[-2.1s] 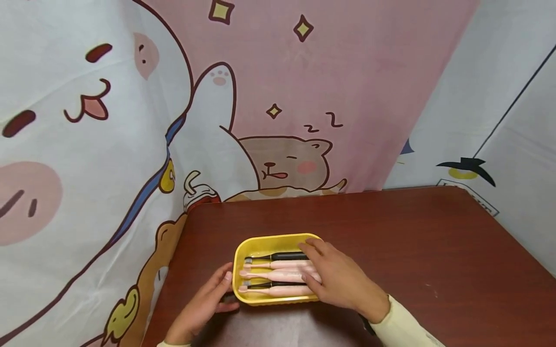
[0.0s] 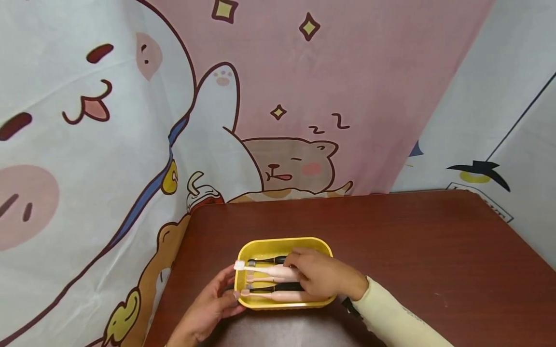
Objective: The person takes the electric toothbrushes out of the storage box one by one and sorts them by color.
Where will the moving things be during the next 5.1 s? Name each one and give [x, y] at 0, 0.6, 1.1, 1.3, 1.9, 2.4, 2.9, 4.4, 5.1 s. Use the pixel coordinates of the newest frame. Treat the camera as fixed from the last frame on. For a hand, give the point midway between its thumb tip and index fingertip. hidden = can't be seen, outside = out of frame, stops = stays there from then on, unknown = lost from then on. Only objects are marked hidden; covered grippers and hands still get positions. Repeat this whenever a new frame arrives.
pink electric toothbrush: [278, 272] [294, 231] [314, 205] [317, 200] [315, 193] stops
right hand: [296, 276] [303, 240] [320, 214] [323, 207] [321, 199] [322, 200] [322, 201] [328, 204] [292, 249]

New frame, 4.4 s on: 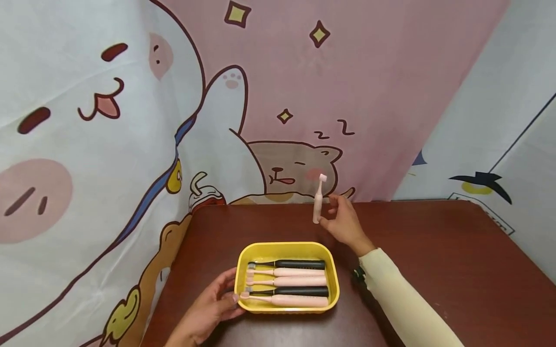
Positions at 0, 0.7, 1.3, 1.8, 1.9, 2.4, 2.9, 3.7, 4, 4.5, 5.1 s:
pink electric toothbrush: [285, 301] [285, 301] [285, 301] [283, 299] [283, 299] [283, 299] [284, 296] [285, 281] [289, 264] [314, 234] [334, 209]
right hand: [331, 209] [294, 252] [286, 289] [288, 300] [287, 300] [280, 301] [285, 299] [287, 283] [293, 264] [319, 236] [340, 210]

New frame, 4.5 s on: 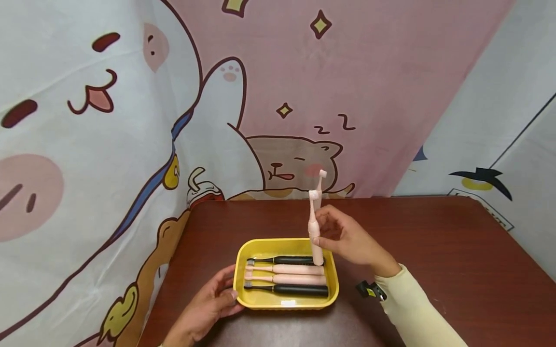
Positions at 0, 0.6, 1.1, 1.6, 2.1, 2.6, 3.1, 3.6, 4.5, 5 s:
pink electric toothbrush: [314, 231] [335, 206] [336, 197] stops
right hand: [319, 233] [340, 207] [343, 197] [342, 196] [341, 197] [341, 197] [347, 195] [327, 216] [292, 284] [288, 295]

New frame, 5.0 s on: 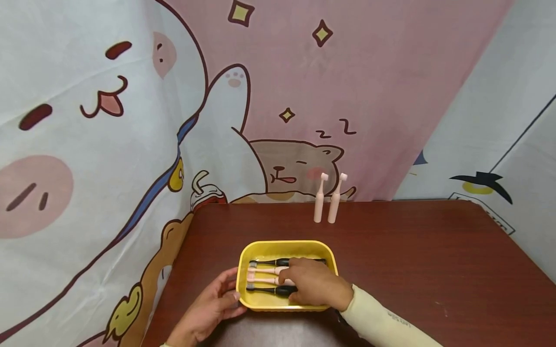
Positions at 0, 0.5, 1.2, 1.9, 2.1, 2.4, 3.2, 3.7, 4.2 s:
black electric toothbrush: [285, 291] [286, 291] [286, 299] [287, 299] [286, 299] [286, 293] [297, 261] [326, 229] [362, 227]
right hand: [290, 296] [290, 298] [294, 301] [295, 302] [295, 301] [294, 295] [303, 260] [334, 231] [370, 229]

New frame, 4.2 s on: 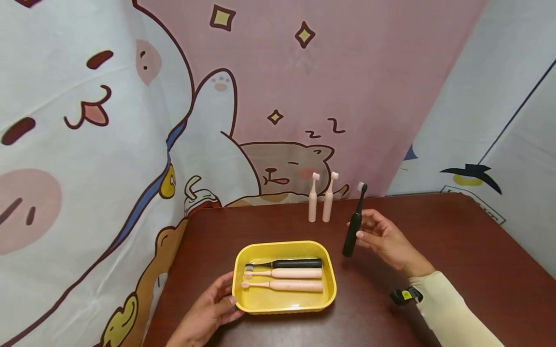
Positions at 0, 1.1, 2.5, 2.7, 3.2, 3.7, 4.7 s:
black electric toothbrush: [354, 225] [386, 234] [394, 235] stops
right hand: [362, 226] [394, 238] [402, 240] [402, 240] [408, 236] [430, 240] [311, 274]

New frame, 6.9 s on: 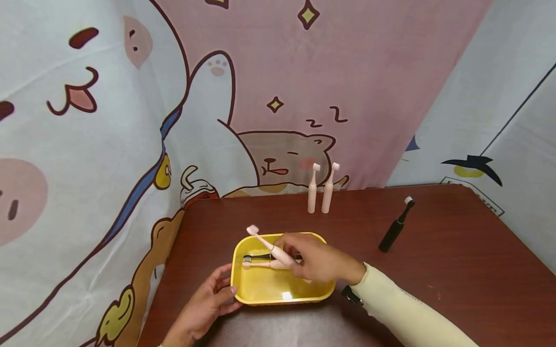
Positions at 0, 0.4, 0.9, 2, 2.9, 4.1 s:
pink electric toothbrush: [283, 256] [306, 210] [342, 189] stops
right hand: [288, 259] [311, 215] [347, 190] [351, 191] [352, 192] [306, 226]

